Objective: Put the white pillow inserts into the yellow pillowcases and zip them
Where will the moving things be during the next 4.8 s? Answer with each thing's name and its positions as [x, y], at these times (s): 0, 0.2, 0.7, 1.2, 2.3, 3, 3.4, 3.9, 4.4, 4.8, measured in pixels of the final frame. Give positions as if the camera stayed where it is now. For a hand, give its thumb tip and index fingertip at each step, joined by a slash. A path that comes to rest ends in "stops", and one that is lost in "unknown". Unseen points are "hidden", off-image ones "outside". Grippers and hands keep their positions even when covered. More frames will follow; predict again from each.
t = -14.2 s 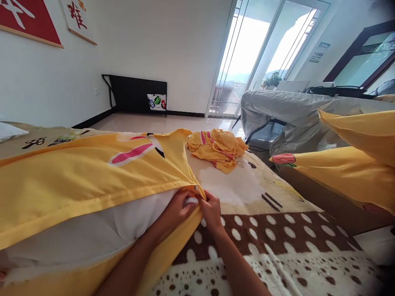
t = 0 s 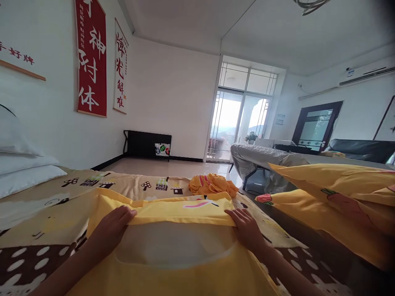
yellow rabbit-print pillowcase: [170, 247] [167, 231] [164, 264] [161, 255] [164, 257] [167, 257] [164, 259] [158, 258] [158, 259] [158, 262]
white pillow insert: [173, 244] [173, 256] [177, 247] [179, 245] [177, 239] [173, 237] [163, 237] [157, 237] [157, 242] [167, 249]
left hand: [126, 222]/[134, 222] [122, 242]/[130, 246] unknown
right hand: [233, 223]/[224, 216] [239, 232]/[228, 225] [228, 242]/[221, 233] [212, 265]/[207, 258] [218, 245]/[221, 251] [227, 240]/[222, 234] [202, 263]/[192, 247] [192, 277]/[180, 253] [190, 280]/[179, 257] [190, 282]/[178, 257]

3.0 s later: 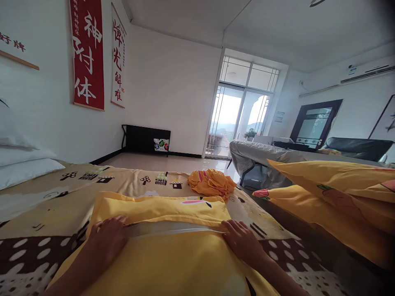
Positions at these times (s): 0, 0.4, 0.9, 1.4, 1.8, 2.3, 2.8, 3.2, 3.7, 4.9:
yellow rabbit-print pillowcase: [167, 247] [164, 248] [158, 248] [159, 249] [158, 252] [157, 254] [160, 252] [164, 252] [163, 250] [163, 259]
white pillow insert: [173, 229] [163, 229] [158, 229] [157, 233] [167, 240] [162, 233] [193, 230] [181, 229] [175, 224] hidden
left hand: [124, 236]/[128, 223] [120, 228]/[124, 230] [118, 223]/[116, 233] [116, 226]/[112, 238] [120, 247]/[112, 258] [129, 236]/[137, 232] [182, 220]/[183, 223] [186, 213]/[181, 222] [184, 212]/[178, 221] [186, 220]/[176, 227]
right hand: [225, 232]/[220, 226] [201, 253]/[191, 238] [191, 265]/[180, 243] [190, 268]/[179, 247] [190, 269]/[178, 247] [188, 268]/[179, 247] [191, 262]/[181, 243] [190, 239]/[187, 240] [191, 222]/[187, 226] [193, 240]/[193, 240]

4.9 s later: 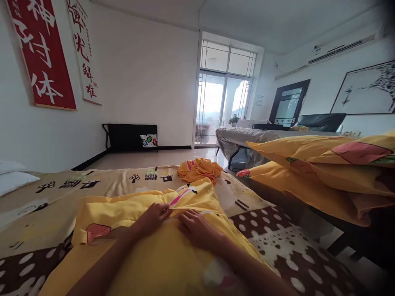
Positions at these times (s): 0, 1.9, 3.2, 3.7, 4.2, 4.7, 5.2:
yellow rabbit-print pillowcase: [154, 248] [164, 239] [159, 227] [159, 225] [168, 215] stops
white pillow insert: hidden hidden hidden [151, 203] [171, 198] [158, 199] [156, 200]
left hand: [173, 209]/[165, 217] [150, 222]/[155, 210] [91, 192]/[100, 190] [110, 204]/[113, 212] [154, 197]/[158, 194] [207, 203]/[208, 207] [209, 194]/[206, 197]
right hand: [182, 225]/[182, 226] [219, 218]/[219, 209] [220, 179]/[218, 180] [206, 192]/[205, 195] [208, 190]/[206, 191] stops

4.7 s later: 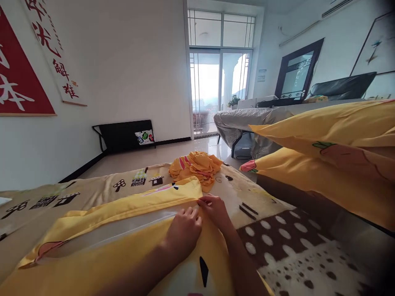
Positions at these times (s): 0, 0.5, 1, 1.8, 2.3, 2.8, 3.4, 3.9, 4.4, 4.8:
yellow rabbit-print pillowcase: [139, 255] [136, 255] [139, 256] [149, 264] [148, 266] [148, 266] [149, 262] [149, 253] [145, 254] [144, 253]
white pillow insert: [120, 229] [117, 232] [110, 234] [105, 252] [103, 257] [103, 256] [105, 255] [108, 237] [104, 242] [105, 242]
left hand: [194, 225]/[198, 227] [199, 208]/[195, 211] [194, 206]/[193, 210] [191, 209]/[189, 217] [190, 213]/[191, 217] [190, 211]/[190, 217] [189, 213]/[191, 219] [191, 202]/[192, 208] [185, 206]/[188, 211] [185, 205]/[186, 210]
right hand: [198, 200]/[196, 204] [198, 200]/[196, 204] [196, 201]/[196, 205] [196, 214]/[191, 218] [195, 214]/[192, 214] [193, 211]/[195, 215] [194, 210]/[195, 213] [200, 201]/[201, 205] [201, 202]/[201, 207] [192, 207]/[186, 207]

